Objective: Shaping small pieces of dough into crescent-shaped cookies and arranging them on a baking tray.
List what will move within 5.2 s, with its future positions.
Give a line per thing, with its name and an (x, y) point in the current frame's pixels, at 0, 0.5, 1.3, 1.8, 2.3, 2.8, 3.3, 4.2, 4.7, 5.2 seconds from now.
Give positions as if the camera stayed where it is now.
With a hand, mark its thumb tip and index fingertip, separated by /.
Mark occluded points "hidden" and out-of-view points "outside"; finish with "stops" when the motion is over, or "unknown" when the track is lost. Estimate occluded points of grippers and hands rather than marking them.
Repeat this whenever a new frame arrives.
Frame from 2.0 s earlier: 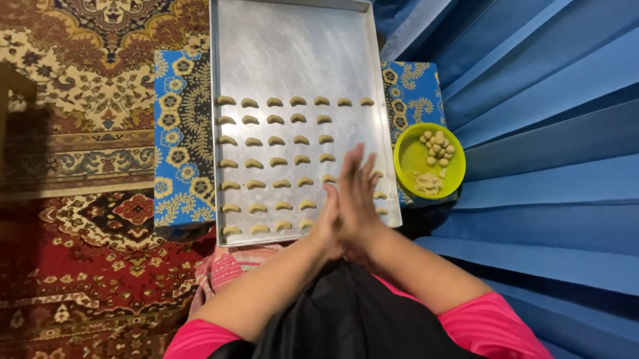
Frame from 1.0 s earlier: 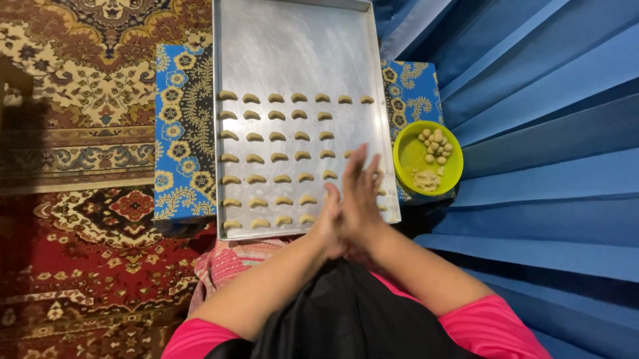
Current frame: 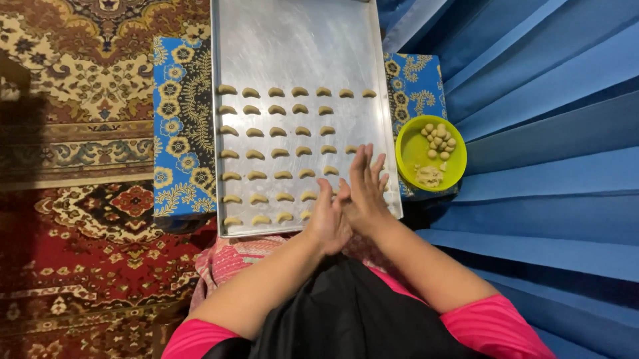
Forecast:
small piece of cookie dough: hidden hidden hidden (351, 197) (369, 162) (382, 138) stops
left hand: (316, 178)/(353, 180) (309, 175)/(344, 160) (304, 162)/(357, 170) (306, 173)/(330, 171) (344, 175)/(329, 168) (325, 173)/(312, 171) (325, 177)/(313, 174) (334, 182)/(335, 179) (333, 181)/(333, 179) (338, 186)/(338, 186)
right hand: (339, 189)/(362, 147) (312, 247)/(332, 172) (335, 206)/(355, 150) (343, 207)/(342, 195) (352, 206)/(352, 205) (370, 149)/(377, 148) (375, 153)/(374, 154) (419, 150)/(446, 135) (416, 143)/(439, 134) (409, 163)/(417, 149)

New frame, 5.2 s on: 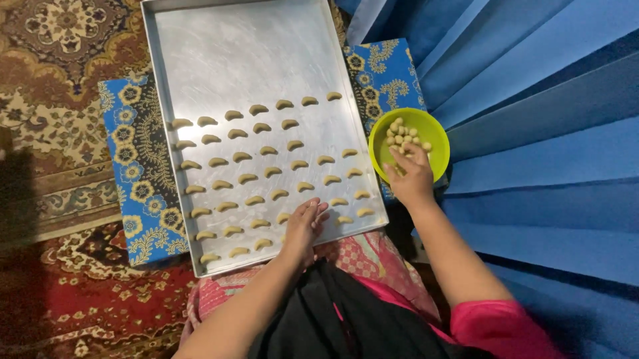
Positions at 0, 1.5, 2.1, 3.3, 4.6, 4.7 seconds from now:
metal baking tray: (259, 124) (206, 128) (204, 124) (203, 123) (230, 141) (230, 141)
yellow-green plastic bowl: (408, 149) (399, 151) (399, 151) (403, 142) (339, 138) (337, 139)
left hand: (312, 203)/(315, 200) (276, 208)/(283, 204) (282, 216)/(282, 212) (269, 207)/(271, 197) (305, 208)/(309, 203) (305, 208)/(309, 204)
right hand: (386, 164)/(392, 148) (294, 247)/(298, 242) (317, 198)/(315, 187) (392, 160)/(406, 157) (374, 146)/(374, 153) (370, 148)/(371, 156)

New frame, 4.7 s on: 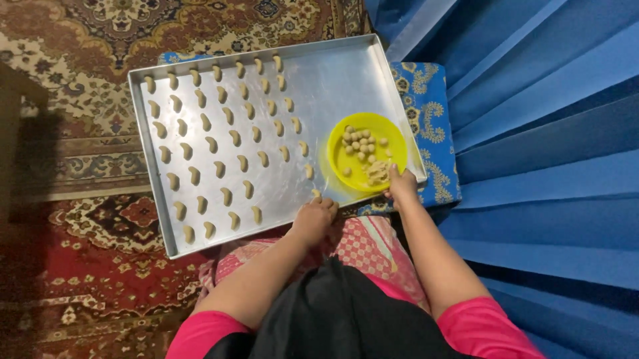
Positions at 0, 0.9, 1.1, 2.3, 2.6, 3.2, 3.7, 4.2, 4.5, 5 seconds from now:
left hand: (329, 213)/(333, 210) (303, 186)/(302, 185) (305, 186)/(307, 186) (301, 206)/(345, 201) (305, 200)/(345, 196) (288, 211)/(333, 198) (290, 210)/(336, 199) (274, 207)/(327, 175) (274, 209)/(323, 173) (268, 207)/(325, 176)
right hand: (395, 165)/(393, 172) (348, 172)/(350, 161) (344, 178)/(342, 168) (303, 216)/(331, 169) (310, 212)/(339, 162) (315, 219)/(342, 176) (306, 244)/(306, 191) (305, 233)/(337, 179) (298, 241)/(331, 185) (296, 236)/(324, 181)

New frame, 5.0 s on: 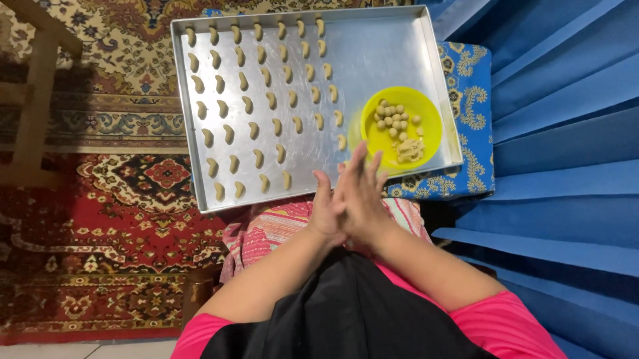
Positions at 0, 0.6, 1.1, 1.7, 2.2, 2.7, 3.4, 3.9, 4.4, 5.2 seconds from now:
small piece of cookie dough: hidden (339, 196) (335, 200) (329, 197) (339, 166) (330, 143) stops
left hand: (309, 161)/(365, 140) (296, 169)/(339, 158) (313, 168)/(326, 152) (305, 169)/(322, 159) (302, 171)/(310, 166) (311, 173)/(317, 169) (311, 176)/(321, 175) (311, 173)/(323, 170) (298, 175)/(319, 167) (308, 172)/(342, 173)
right hand: (330, 196)/(360, 147) (333, 214)/(340, 189) (335, 206)/(336, 197) (338, 206)/(337, 195) (346, 172)/(349, 169) (335, 153)/(343, 151) (400, 138)/(410, 136) (393, 143)/(400, 138) (292, 208)/(286, 170) (316, 190)/(332, 146)

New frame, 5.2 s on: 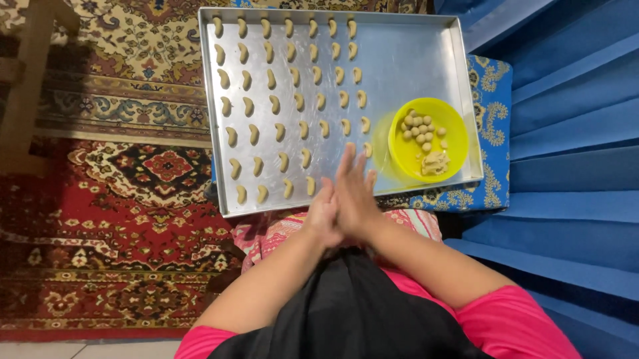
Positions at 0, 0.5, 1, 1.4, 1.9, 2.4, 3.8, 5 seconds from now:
small piece of cookie dough: hidden hidden hidden hidden hidden hidden (342, 205) (337, 169)
left hand: (322, 174)/(356, 176) (330, 175)/(359, 171) (330, 184)/(363, 187) (341, 186)/(366, 183) (331, 182)/(360, 178) (306, 173)/(347, 157) (299, 180)/(332, 174) (272, 150)/(275, 147)
right hand: (331, 193)/(351, 150) (308, 248)/(327, 180) (333, 192)/(355, 151) (343, 188)/(364, 147) (317, 220)/(334, 168) (321, 208)/(347, 161) (339, 217)/(340, 199) (338, 177)/(342, 173)

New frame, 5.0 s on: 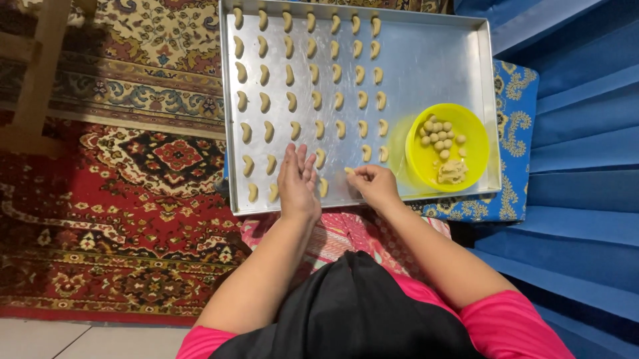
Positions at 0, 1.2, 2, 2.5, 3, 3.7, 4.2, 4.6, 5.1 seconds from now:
small piece of cookie dough: (349, 172) (339, 153) stops
left hand: (285, 150)/(288, 145) (301, 159)/(305, 152) (315, 161)/(324, 158) (328, 164)/(349, 166) (306, 169)/(356, 162) (323, 172)/(360, 176) (323, 258)/(334, 177) (316, 173)/(348, 164) (317, 178)/(356, 168)
right hand: (350, 179)/(354, 175) (351, 154)/(348, 154) (419, 126)/(425, 119) (329, 207)/(331, 197) (340, 193)/(344, 147) (336, 181)/(364, 137) (334, 190)/(363, 143) (322, 259)/(340, 180) (343, 181)/(371, 141)

